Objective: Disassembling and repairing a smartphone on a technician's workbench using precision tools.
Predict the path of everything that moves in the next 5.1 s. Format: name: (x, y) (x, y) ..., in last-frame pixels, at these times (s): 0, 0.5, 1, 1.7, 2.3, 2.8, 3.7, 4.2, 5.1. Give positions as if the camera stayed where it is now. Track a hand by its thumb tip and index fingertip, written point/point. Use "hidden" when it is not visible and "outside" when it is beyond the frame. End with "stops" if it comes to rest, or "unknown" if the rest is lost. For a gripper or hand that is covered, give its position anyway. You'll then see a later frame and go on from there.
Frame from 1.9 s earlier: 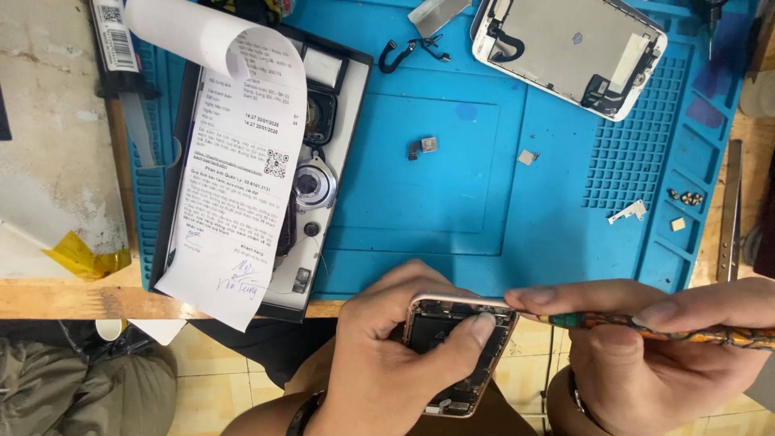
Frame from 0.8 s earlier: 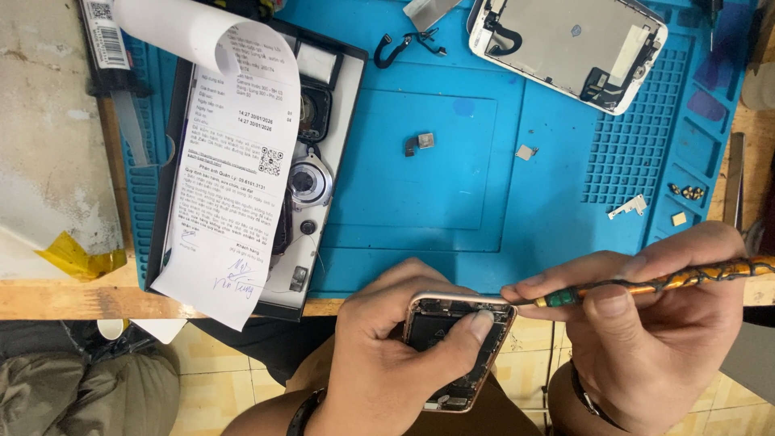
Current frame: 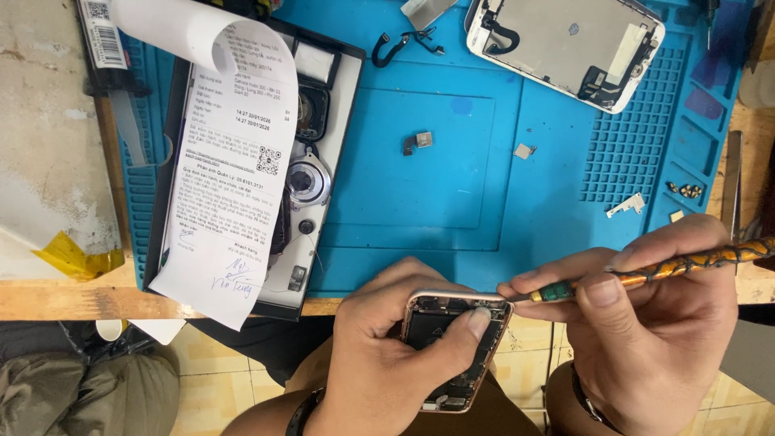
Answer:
opened rose-gold phone body: (461, 356) (454, 346) (450, 331) (451, 315) (450, 313) (452, 316) (452, 322) (473, 338) (470, 323)
craft knife with orange patterned handle: (647, 274) (649, 308) (622, 367) (588, 363) (586, 359) (585, 353) (581, 343) (600, 381) (574, 371)
left hand: (484, 313)/(483, 311) (480, 309)/(485, 298) (474, 293)/(483, 270) (476, 294)/(474, 256) (472, 292)/(474, 255) (477, 289)/(473, 258) (480, 297)/(479, 250) (495, 315)/(490, 267) (495, 304)/(489, 259)
right hand: (596, 268)/(623, 258) (608, 303)/(641, 290) (629, 347)/(556, 311) (556, 365)/(548, 298) (609, 350)/(545, 294) (607, 344)/(540, 295) (579, 340)/(521, 284) (536, 411)/(533, 314) (498, 347)/(523, 280)

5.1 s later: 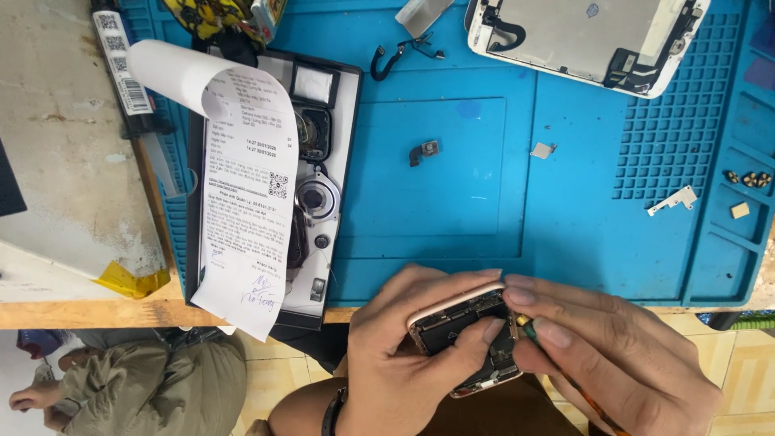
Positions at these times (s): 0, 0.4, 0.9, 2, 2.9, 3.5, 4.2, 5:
opened rose-gold phone body: (467, 339) (473, 349) outside outside (556, 429) (576, 433) (550, 372) (503, 360)
craft knife with orange patterned handle: (584, 392) (725, 397) outside (655, 322) (638, 313) (654, 301) outside outside
left hand: (496, 319)/(488, 271) (494, 328)/(481, 271) outside/(479, 380) outside outside/(446, 421) outside/(467, 429) outside/(474, 345) (482, 357)/(475, 353)
right hand: (508, 359)/(525, 295) (690, 373)/(641, 346) outside outside/(513, 389) (657, 432)/(516, 369) outside/(511, 361) (530, 432)/outside (499, 379)/(563, 398)

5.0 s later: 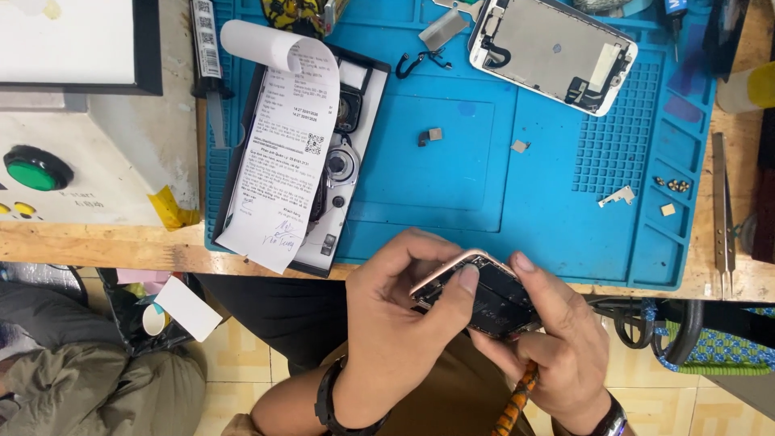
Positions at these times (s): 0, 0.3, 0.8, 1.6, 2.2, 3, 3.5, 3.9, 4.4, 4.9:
opened rose-gold phone body: (484, 297) (476, 293) (485, 280) (407, 341) (402, 310) (402, 300) (403, 301) (404, 301) (401, 301) (399, 294)
craft knife with orange patterned handle: (521, 394) (519, 389) (511, 373) (495, 220) (468, 209) stops
left hand: (471, 270)/(465, 268) (463, 262)/(463, 251) (496, 266)/(487, 235) (430, 315)/(439, 292) (418, 295)/(420, 275) (425, 293)/(419, 267) (427, 296)/(418, 272) (424, 293)/(416, 271) (415, 285)/(413, 265) (413, 282)/(414, 260)
right hand: (479, 332)/(530, 344) (474, 325)/(528, 346) (459, 321)/(522, 335) (496, 257)/(507, 229) (440, 290)/(481, 238) (437, 280)/(481, 250) (441, 285)/(490, 260) (439, 284)/(500, 271) (453, 278)/(479, 276) (440, 281)/(447, 272)

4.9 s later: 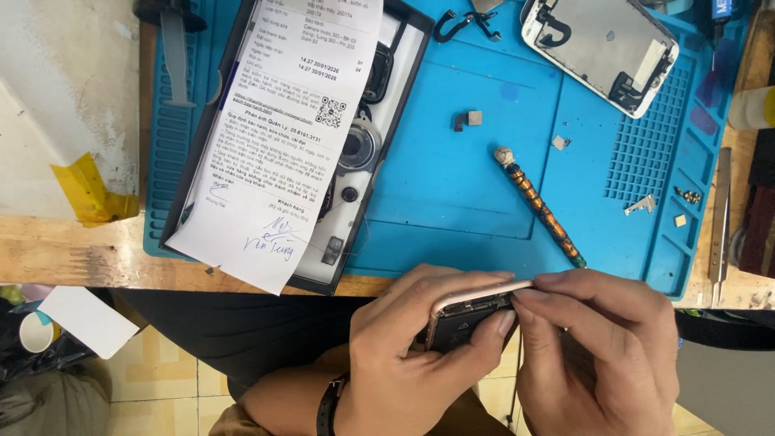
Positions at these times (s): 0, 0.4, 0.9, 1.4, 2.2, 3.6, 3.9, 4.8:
opened rose-gold phone body: (472, 320) (471, 319) (471, 317) (512, 322) (582, 301) (571, 283) stops
craft knife with orange patterned handle: (542, 212) (542, 212) (542, 212) (592, 216) (750, 300) (618, 347) (621, 350) (628, 338)
left hand: (506, 306)/(506, 276) (505, 308)/(503, 274) (509, 305)/(503, 274) (547, 300)/(478, 172) (597, 275)/(569, 245) (588, 263)/(565, 231) stops
right hand: (521, 301)/(533, 290) (522, 293)/(531, 288) (525, 282)/(529, 285) (583, 275)/(618, 226) (679, 280)/(691, 288) (602, 325)/(551, 290) (602, 323)/(548, 288) (617, 328)/(570, 296)

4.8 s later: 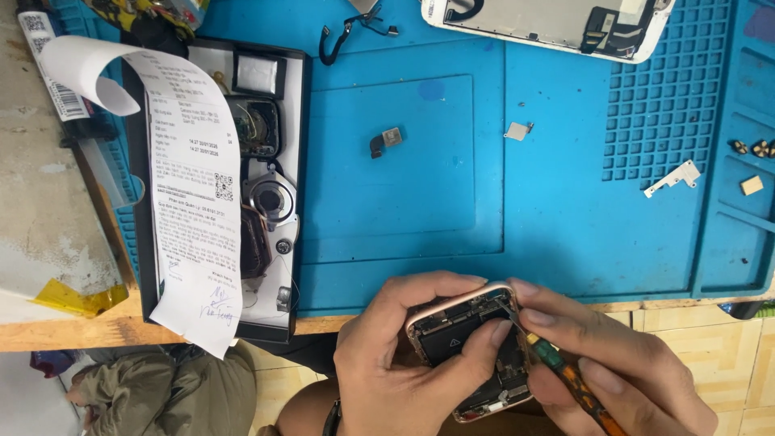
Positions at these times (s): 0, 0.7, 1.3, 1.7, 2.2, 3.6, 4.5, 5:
opened rose-gold phone body: (472, 350) (469, 349) (462, 346) (452, 341) (449, 340) (452, 355) (439, 343) (439, 341)
craft knife with orange patterned handle: (586, 395) (585, 393) (623, 393) (611, 393) (590, 392) (653, 345) (587, 393) (613, 383)
left hand: (502, 323)/(474, 281) (500, 318)/(473, 286) (493, 319)/(468, 289) (485, 313)/(461, 284) (478, 313)/(454, 284) (484, 327)/(458, 288) (472, 312)/(450, 278) (468, 312)/(447, 272)
right hand: (588, 374)/(533, 331) (581, 372)/(528, 336) (598, 351)/(535, 307) (625, 347)/(549, 318) (663, 383)/(546, 310) (592, 323)/(636, 316) (563, 364)/(549, 289) (539, 333)/(554, 278)

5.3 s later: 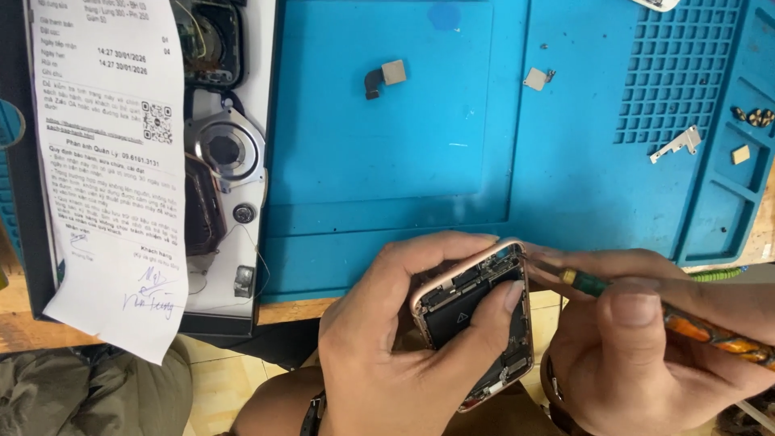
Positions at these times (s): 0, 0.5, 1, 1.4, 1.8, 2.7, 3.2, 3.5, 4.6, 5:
opened rose-gold phone body: (475, 321) (482, 326) (483, 333) (489, 340) (484, 341) (493, 359) (509, 356) (513, 358) (505, 352) (504, 348)
craft knife with orange patterned handle: (672, 320) (688, 314) (688, 319) (690, 337) (694, 306) (718, 405) outside outside (723, 364) (723, 374)
left hand: (511, 281)/(485, 242) (516, 287)/(489, 247) (518, 288)/(493, 251) (523, 296)/(501, 241) (520, 294)/(503, 239) (534, 311)/(517, 261) (549, 316)/(538, 272) (555, 318)/(535, 273) (543, 307)/(526, 255) (544, 306)/(526, 256)
right hand: (631, 289)/(665, 281) (625, 276)/(652, 279) (621, 276)/(563, 246) (584, 315)/(566, 325) (639, 273)/(659, 268) (611, 330)/(609, 344) (659, 337)/(692, 327) (673, 321)/(703, 298) (690, 401)/(622, 306) (647, 425)/(603, 300)

